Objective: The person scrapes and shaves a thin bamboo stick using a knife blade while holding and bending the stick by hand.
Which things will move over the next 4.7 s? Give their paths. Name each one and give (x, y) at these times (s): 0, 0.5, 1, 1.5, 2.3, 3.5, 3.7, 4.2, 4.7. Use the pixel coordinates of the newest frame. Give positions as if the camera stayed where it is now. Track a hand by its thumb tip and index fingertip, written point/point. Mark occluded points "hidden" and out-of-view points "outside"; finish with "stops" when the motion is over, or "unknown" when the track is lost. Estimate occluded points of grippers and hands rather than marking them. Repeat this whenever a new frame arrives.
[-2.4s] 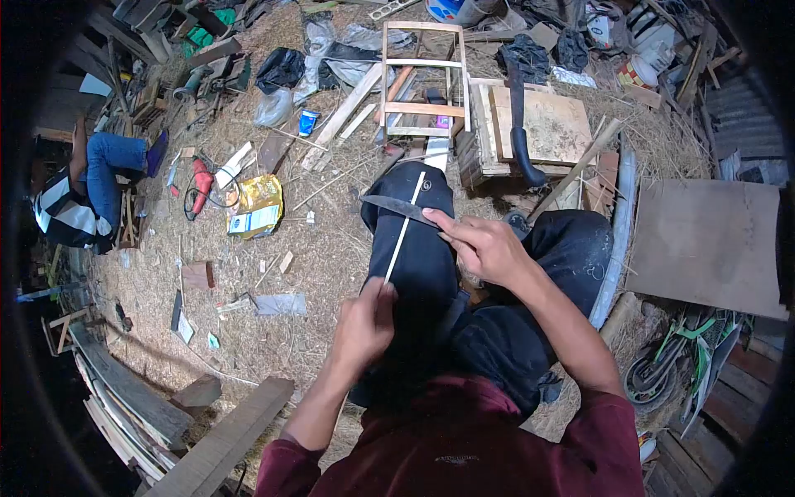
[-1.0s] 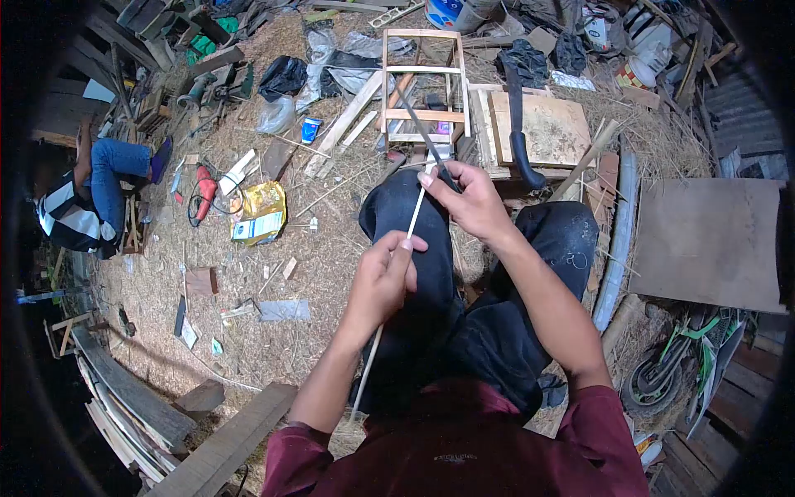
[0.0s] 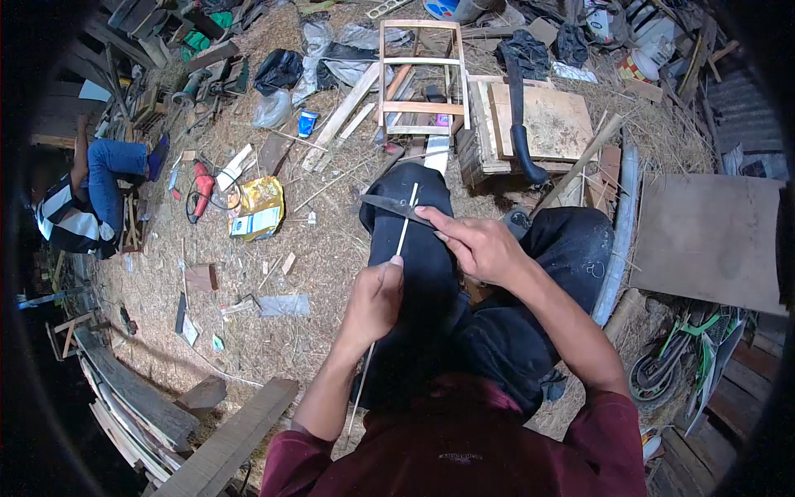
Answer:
thin bamboo stick: (383, 304) (374, 305) (383, 317) (397, 298) (441, 260) (526, 93) (527, 103) (526, 64) (544, 78)
small knife with dark handle: (414, 214) (400, 228) (477, 154) (486, 141) (554, 129) (561, 117) (536, 148) (547, 146) (635, 67)
machete with curved black handle: (518, 119) (518, 119) (518, 119) (518, 119) (518, 119) (518, 119) (524, 114) (546, 112) (611, 94)
left hand: (398, 257)/(391, 295) (395, 234)/(386, 272) (399, 255)/(396, 294) (431, 234)/(430, 263) (467, 225)/(471, 249) (535, 105)/(528, 105) (535, 109)/(528, 106) (541, 79)/(533, 83) (553, 94)/(547, 92)
right hand: (442, 237)/(422, 208) (435, 249)/(408, 222) (480, 177)/(478, 143) (478, 169)/(473, 178) (539, 155)/(529, 163) (543, 143)/(560, 133) (529, 162)/(547, 157) (551, 164)/(560, 165) (606, 82)/(605, 78)

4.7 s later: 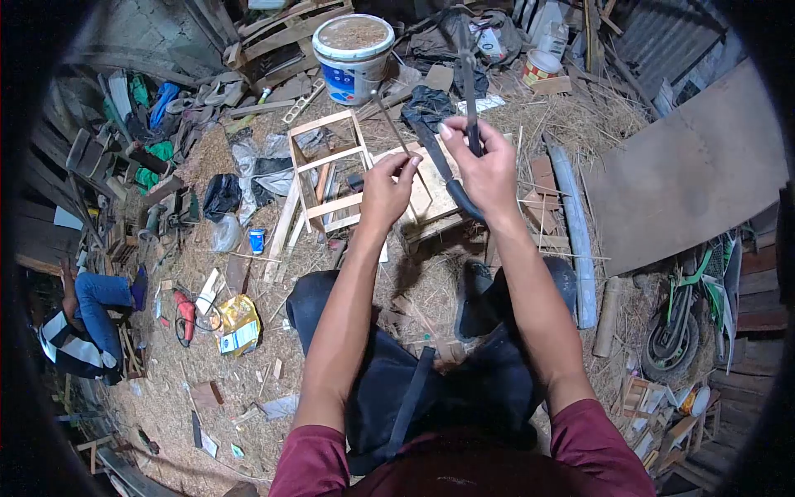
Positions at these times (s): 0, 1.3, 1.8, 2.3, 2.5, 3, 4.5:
thin bamboo stick: (405, 149) (402, 143) (395, 145) (383, 149) stops
small knife with dark handle: (470, 97) (428, 126) (405, 146) (403, 149) (396, 149) (389, 140) (394, 152)
left hand: (416, 161)/(414, 159) (392, 135)/(391, 116) (381, 138)/(383, 119) (370, 145)/(363, 122) (372, 149)/(364, 126) stops
right hand: (443, 131)/(446, 126) (438, 168)/(440, 141) (428, 182)/(427, 154) (420, 187)/(422, 167) (409, 182)/(413, 162) (415, 183)/(411, 152) (421, 195)/(415, 168)

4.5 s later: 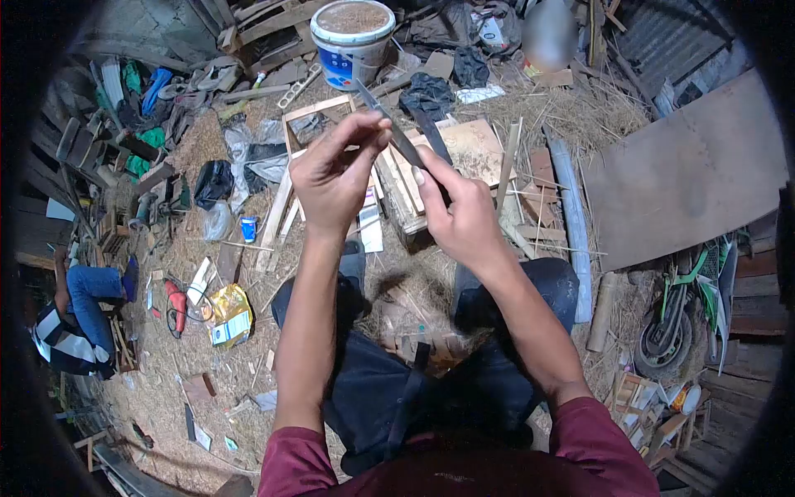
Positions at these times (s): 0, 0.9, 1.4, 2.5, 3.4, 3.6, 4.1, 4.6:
thin bamboo stick: (388, 135) (388, 135) (403, 131) (398, 132) (418, 132) (413, 131) (383, 133) (409, 123)
small knife with dark handle: (399, 139) (411, 142) (409, 127) (419, 156) (422, 124) (419, 131) (421, 163) (421, 125)
left hand: (378, 138)/(372, 113) (367, 130)/(361, 107) (392, 134)/(390, 108) (384, 128)/(379, 106) (401, 132)/(400, 110) (398, 130)/(396, 106) (368, 129)/(360, 109) (405, 128)/(404, 119)
right hand: (427, 185)/(420, 157) (427, 176)/(425, 162) (424, 167)/(420, 151) (427, 178)/(427, 171) (435, 167)/(432, 158) (435, 174)/(433, 167) (430, 186)/(432, 187) (431, 161)/(434, 169)

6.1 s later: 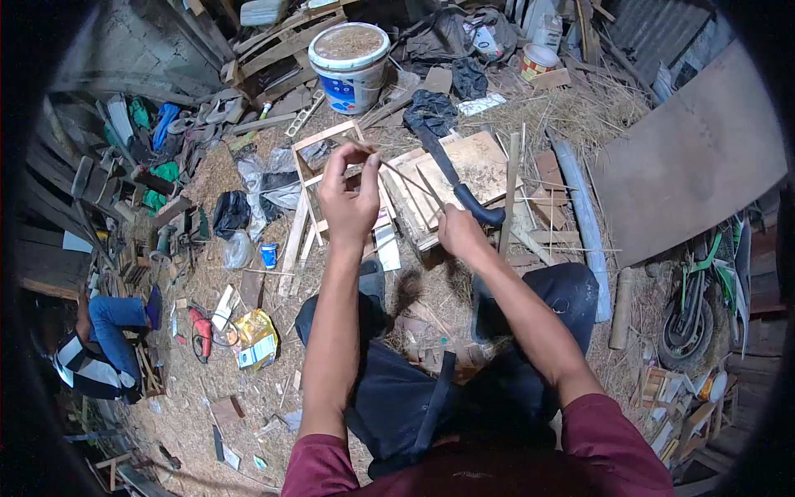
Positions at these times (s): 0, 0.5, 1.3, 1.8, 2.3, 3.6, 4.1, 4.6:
thin bamboo stick: (385, 164) (376, 167) (376, 181) (379, 181) (397, 179) (367, 198) (368, 198) (371, 185)
small knife with dark handle: (434, 195) (445, 209) (417, 196) (436, 202) (427, 226) (417, 198) (426, 204) (441, 208)
left hand: (371, 157)/(363, 147) (361, 161)/(359, 160) (388, 182)/(384, 185) (389, 182)/(384, 187) (398, 176)/(395, 176) (389, 194)/(384, 198) (392, 195)/(385, 198) (399, 187)/(398, 184)
right hand: (444, 218)/(448, 219) (451, 228)/(454, 228) (427, 217)/(430, 217) (436, 221)/(441, 222) (439, 238)/(443, 235) (424, 221)/(426, 219) (438, 224)/(440, 223) (447, 230)/(449, 227)

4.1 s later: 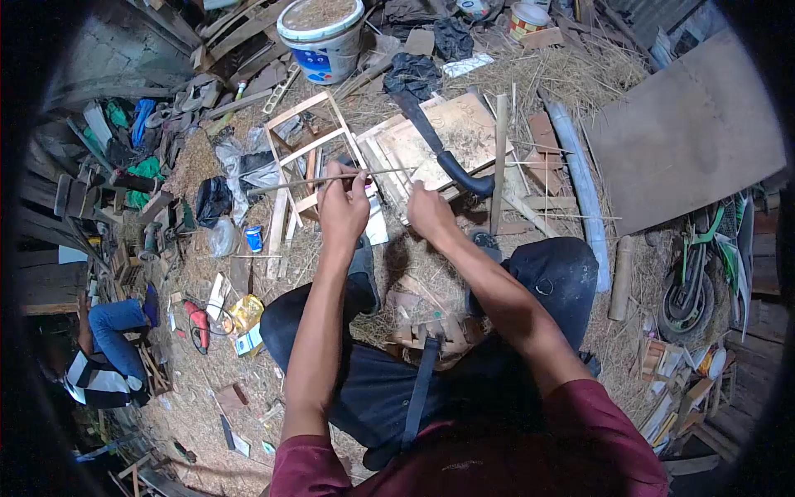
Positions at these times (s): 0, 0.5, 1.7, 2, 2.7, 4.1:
thin bamboo stick: (335, 178) (338, 163) (337, 169) (339, 167) (357, 150) (397, 247)
small knife with dark handle: (406, 176) (423, 179) (403, 178) (428, 179) (429, 175) (419, 186)
left hand: (362, 173)/(354, 176) (369, 163)/(368, 160) (365, 168)/(366, 168) (371, 164)/(372, 165) (376, 150)/(383, 151) (399, 233)/(406, 243)
right hand: (420, 198)/(422, 196) (431, 203)/(434, 199) (415, 196)/(422, 194) (430, 196)/(437, 206) (428, 200)/(436, 207) (431, 198)/(448, 211)

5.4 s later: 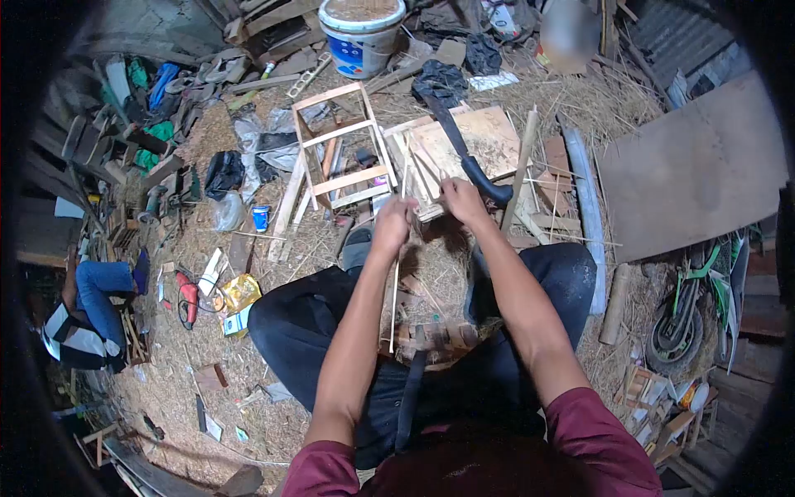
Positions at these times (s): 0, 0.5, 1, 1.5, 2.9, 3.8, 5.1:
thin bamboo stick: (399, 242) (312, 340) (347, 364) (348, 361) (352, 380) (346, 373) (343, 372)
small knife with dark handle: (431, 169) (326, 253) (367, 289) (361, 287) (365, 280) (360, 293) (363, 277)
left hand: (402, 199)/(414, 208) (308, 272)/(328, 288) (351, 306)/(360, 325) (350, 313)/(358, 328) (355, 363)/(361, 374) (348, 309)/(364, 333) (342, 328)/(358, 353)
right hand: (442, 175)/(447, 189) (364, 257)/(367, 246) (410, 294)/(416, 289) (404, 288)/(408, 284) (404, 286)/(410, 283) (401, 301)/(406, 294) (392, 283)/(400, 278)

